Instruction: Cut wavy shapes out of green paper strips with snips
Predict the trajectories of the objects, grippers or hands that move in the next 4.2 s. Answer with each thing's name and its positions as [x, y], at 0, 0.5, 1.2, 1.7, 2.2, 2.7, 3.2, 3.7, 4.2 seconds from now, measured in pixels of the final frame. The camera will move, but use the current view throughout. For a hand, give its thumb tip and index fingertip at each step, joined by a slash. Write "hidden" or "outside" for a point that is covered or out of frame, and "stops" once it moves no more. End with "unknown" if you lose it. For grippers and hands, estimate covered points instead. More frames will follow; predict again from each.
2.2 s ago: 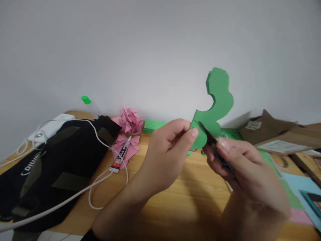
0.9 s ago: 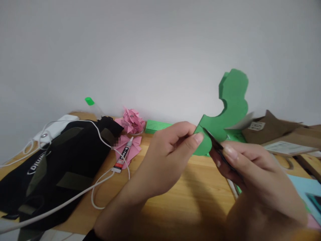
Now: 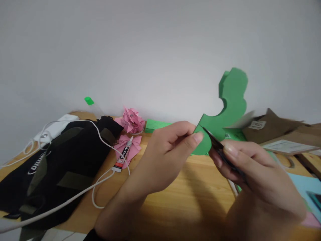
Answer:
blue-handled thread snips: [221, 150] [222, 151] [221, 151] [218, 149] [215, 148] [217, 146] [277, 138] [249, 122] [199, 173]
wavy green paper cutout: [233, 109] [237, 114] [239, 116] [236, 117] [238, 117] [231, 113] [215, 112] [206, 116] [182, 174]
rounded green paper offcut: hidden hidden hidden hidden hidden hidden [192, 133] [181, 122] [176, 117]
left hand: [201, 133]/[188, 152] [203, 136]/[189, 155] [203, 138]/[188, 156] [199, 138]/[186, 154] [198, 138]/[184, 156] [201, 139]/[190, 158] [194, 127]/[189, 141] [191, 115]/[181, 124] [177, 111]/[176, 121]
right hand: [220, 144]/[229, 176] [222, 145]/[228, 179] [220, 145]/[239, 180] [219, 143]/[235, 176] [217, 143]/[234, 174] [217, 142]/[228, 174] [274, 140]/[240, 140] [211, 128]/[215, 132] [192, 175]/[193, 181]

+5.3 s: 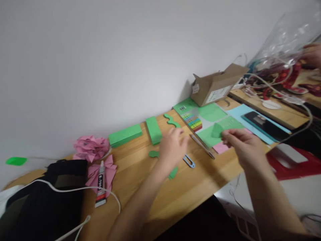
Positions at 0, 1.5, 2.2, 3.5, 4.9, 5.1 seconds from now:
wavy green paper cutout: [163, 163] [163, 163] [155, 164] [160, 169] [147, 154] [145, 153]
left hand: [189, 138]/[187, 136] [190, 150]/[190, 147] [153, 157]/[152, 151] [155, 159]/[155, 155] [153, 154]/[156, 155] [149, 154]/[153, 156]
right hand: [217, 132]/[221, 135] [217, 147]/[215, 145] [158, 156]/[159, 151] [157, 160]/[159, 156] [157, 152]/[157, 153] [158, 151]/[158, 154]

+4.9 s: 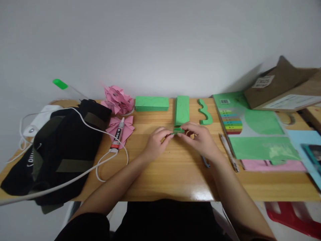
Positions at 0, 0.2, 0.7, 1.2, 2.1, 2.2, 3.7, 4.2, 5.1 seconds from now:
wavy green paper cutout: [178, 131] [175, 129] [215, 102] [206, 112] [203, 111] [204, 111] [200, 112] [200, 113] [221, 115]
wavy green paper cutout stack: [205, 112] [205, 112] [205, 112] [205, 112] [205, 112] [205, 112] [202, 114] [201, 114] [225, 118]
left hand: [172, 134]/[174, 136] [170, 132]/[172, 136] [210, 98]/[207, 106] [207, 106]/[203, 103] [203, 124]/[199, 122] [204, 124]/[199, 122] unknown
right hand: [179, 134]/[179, 135] [180, 133]/[179, 136] [219, 102]/[217, 109] [211, 110]/[211, 109] [205, 114]/[207, 112] unknown

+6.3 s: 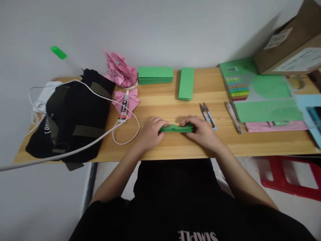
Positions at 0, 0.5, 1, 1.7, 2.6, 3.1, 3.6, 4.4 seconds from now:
left hand: [162, 131]/[169, 128] [166, 131]/[172, 127] [167, 131]/[173, 128] [173, 132]/[173, 133] [173, 133]/[172, 134] [174, 133]/[171, 135] [177, 135]/[175, 134] [176, 135]/[176, 135]

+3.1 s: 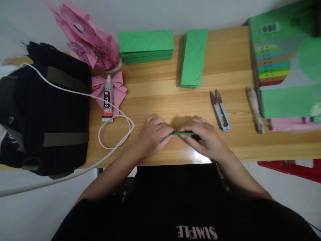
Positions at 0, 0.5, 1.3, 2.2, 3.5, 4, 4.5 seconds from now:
wavy green paper cutout: [181, 133] [179, 136] [179, 136] [182, 132] [194, 141] [222, 77] hidden
wavy green paper cutout stack: [181, 133] [179, 136] [179, 136] [182, 132] [194, 141] [222, 77] hidden
left hand: [173, 133]/[171, 135] [178, 139]/[175, 137] [176, 138]/[177, 138] [176, 132]/[173, 140] [186, 139]/[184, 147] [212, 71]/[207, 88] [197, 55]/[191, 53]
right hand: [181, 135]/[179, 135] [185, 136]/[182, 137] [184, 137]/[182, 136] [184, 135]/[186, 136] [200, 149]/[191, 154] [232, 81]/[229, 97] unknown

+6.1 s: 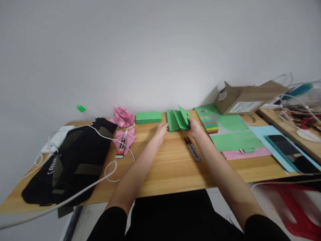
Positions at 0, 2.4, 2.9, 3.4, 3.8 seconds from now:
rectangular green paper strips: hidden [174, 119] [175, 120] [176, 143] [172, 147]
left hand: [171, 121]/[169, 121] [171, 122]/[170, 122] [173, 123]/[172, 122] [171, 138]/[175, 141] [172, 146]/[172, 144]

